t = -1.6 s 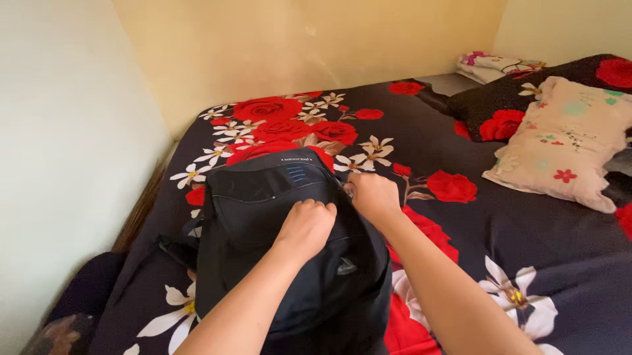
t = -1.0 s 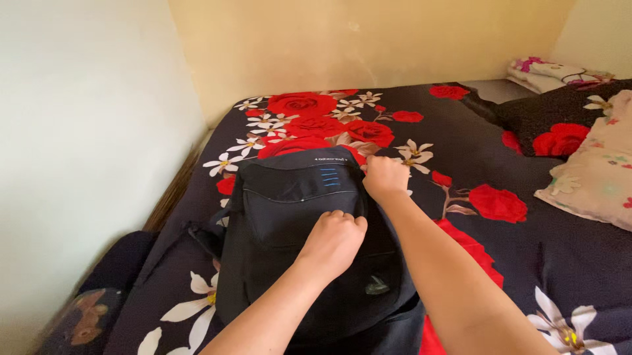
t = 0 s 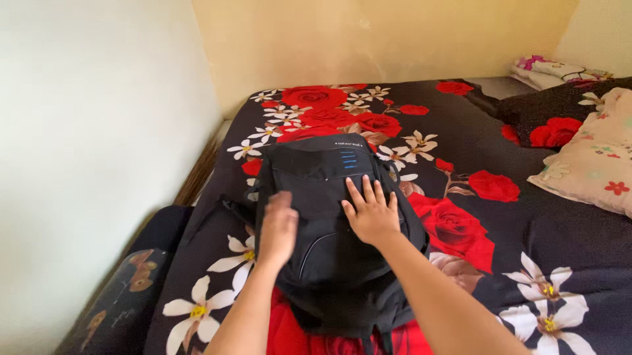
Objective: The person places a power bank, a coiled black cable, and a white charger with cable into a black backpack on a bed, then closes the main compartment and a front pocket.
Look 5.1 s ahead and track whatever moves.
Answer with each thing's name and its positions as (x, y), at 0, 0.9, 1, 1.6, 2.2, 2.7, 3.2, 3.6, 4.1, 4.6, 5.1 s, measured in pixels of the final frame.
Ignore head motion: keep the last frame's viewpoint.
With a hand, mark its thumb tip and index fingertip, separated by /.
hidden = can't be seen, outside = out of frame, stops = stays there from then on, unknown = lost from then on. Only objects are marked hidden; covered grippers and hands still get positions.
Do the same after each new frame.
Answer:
black backpack: (336, 229) (339, 230) (339, 231) (340, 234) (346, 237) (349, 250) (353, 249) (354, 252) (351, 248) (351, 238) (348, 234)
left hand: (291, 209)/(282, 192) (273, 237)/(274, 229) (271, 238)/(270, 234) (259, 253)/(263, 248) (265, 280)/(269, 277) (324, 316)/(320, 315) (322, 314)/(325, 308) (319, 306)/(327, 291) (317, 305)/(322, 297) (423, 293)/(421, 272) (421, 278)/(420, 276)
right hand: (343, 205)/(349, 178) (333, 184)/(325, 176) (332, 185)/(326, 178) (341, 220)/(330, 208) (371, 275)/(352, 249) (338, 324)/(330, 293) (337, 316)/(333, 305) (342, 320)/(340, 315) (427, 280)/(429, 272) (444, 273)/(446, 267) (443, 262)/(444, 256)

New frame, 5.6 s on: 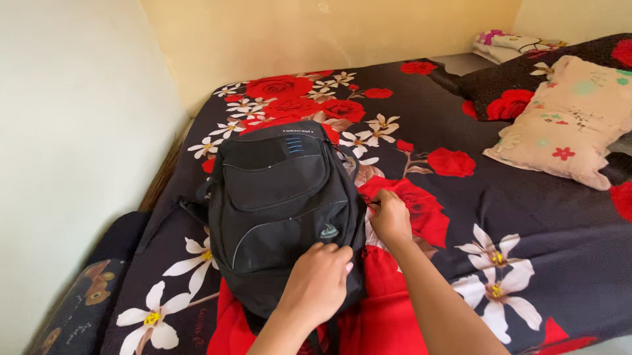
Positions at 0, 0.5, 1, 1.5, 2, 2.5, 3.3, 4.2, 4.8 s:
black backpack: (286, 217) (285, 216) (280, 226) (288, 230) (285, 230) (286, 231) (281, 235) (256, 230) (254, 240)
left hand: (347, 266)/(343, 268) (345, 266)/(340, 268) (345, 266)/(328, 275) (231, 202)/(224, 198) (202, 212)/(206, 213) (213, 227)/(226, 239) (194, 252)/(206, 255) (243, 191)/(230, 169) (259, 248)/(253, 215)
right hand: (374, 203)/(376, 200) (366, 195)/(366, 191) (348, 196)/(341, 191) (342, 164)/(343, 168) (340, 165)/(340, 170) (341, 206)/(339, 193) (340, 214)/(333, 203) (301, 177)/(309, 152) (269, 254)/(277, 214)

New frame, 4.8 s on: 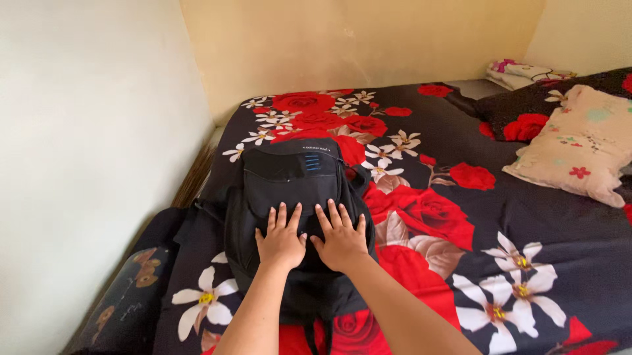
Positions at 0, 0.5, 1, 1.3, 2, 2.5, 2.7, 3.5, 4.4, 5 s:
left hand: (304, 234)/(298, 206) (300, 255)/(295, 227) (290, 234)/(286, 216) (295, 201)/(293, 177) (330, 205)/(315, 172) (330, 206)/(314, 174) (330, 206)/(315, 175) (328, 207)/(331, 194) (313, 207)/(307, 191) (284, 212)/(287, 201)
right hand: (313, 240)/(319, 206) (318, 257)/(324, 219) (335, 216)/(333, 212) (350, 179)/(344, 166) (343, 162)/(340, 155) (352, 166)/(345, 159) (359, 176)/(349, 169) (330, 206)/(330, 202) (338, 211)/(325, 192) (331, 215)/(325, 188)

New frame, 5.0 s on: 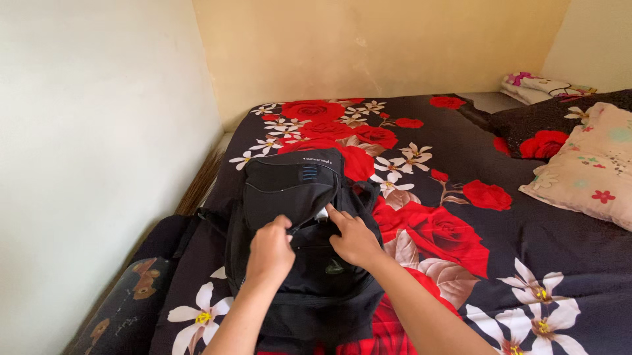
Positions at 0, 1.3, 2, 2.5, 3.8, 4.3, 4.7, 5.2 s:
black backpack: (303, 247) (302, 234) (303, 231) (305, 228) (307, 229) (306, 231) (305, 234) (302, 228)
white charger with cable: hidden hidden (311, 193) (311, 193) (304, 188) (308, 173) (354, 153) (406, 157)
left hand: (285, 233)/(289, 222) (232, 211)/(236, 206) (231, 185)/(231, 181) (287, 169)/(293, 157) (277, 144)/(290, 128) (269, 147)/(276, 136) (274, 140)/(277, 134) (284, 140)/(281, 131)
right hand: (336, 237)/(330, 207) (310, 192)/(317, 202) (312, 160)/(318, 170) (313, 137)/(308, 125) (309, 198)/(308, 191) (312, 188)/(309, 177) (353, 169)/(353, 159) (404, 173)/(405, 164)

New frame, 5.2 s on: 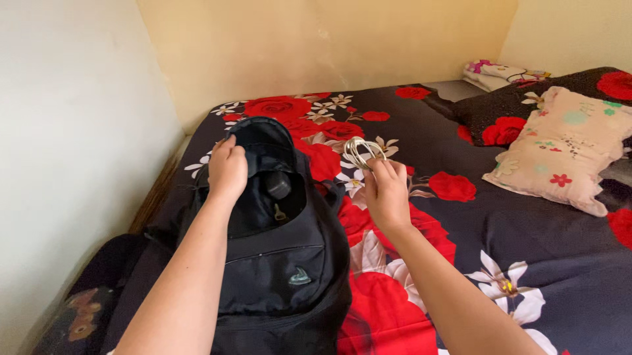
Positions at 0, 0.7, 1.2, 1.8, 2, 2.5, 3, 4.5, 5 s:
black backpack: (265, 242) (265, 242) (267, 244) (267, 243) (262, 246) (256, 244) (249, 242) (259, 252) (260, 255)
white charger with cable: (366, 159) (361, 209) (358, 215) (364, 221) stops
coiled black cable: hidden hidden hidden hidden hidden hidden hidden (258, 193) (322, 198)
left hand: (236, 146)/(233, 135) (234, 162)/(234, 141) (226, 164)/(232, 140) (210, 160)/(231, 141) (209, 155)/(234, 139) (210, 158)/(235, 142) (196, 159)/(220, 143) (195, 141)/(215, 152) (235, 155)/(239, 156)
right hand: (367, 174)/(368, 165) (364, 219)/(363, 212) (360, 228)/(363, 211) (298, 189)/(291, 177) (266, 195)/(256, 181) (224, 218)/(221, 175) (220, 206)/(220, 178) (283, 207)/(256, 192) (347, 217)/(324, 197)

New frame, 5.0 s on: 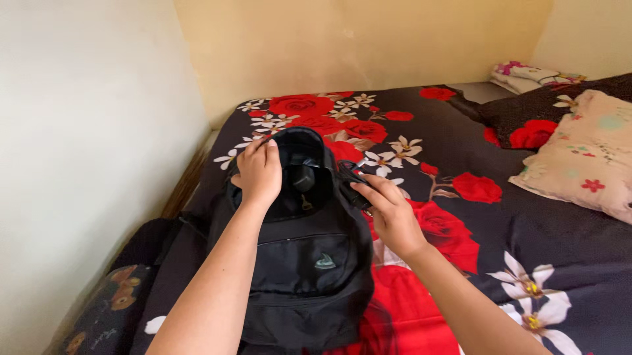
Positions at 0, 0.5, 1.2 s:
coiled black cable: (354, 185) (395, 209) (383, 223)
left hand: (273, 144)/(275, 146) (297, 162)/(297, 166) (287, 161)/(290, 161)
right hand: (377, 205)/(357, 185) (414, 228)/(395, 208) (389, 258)/(379, 234)

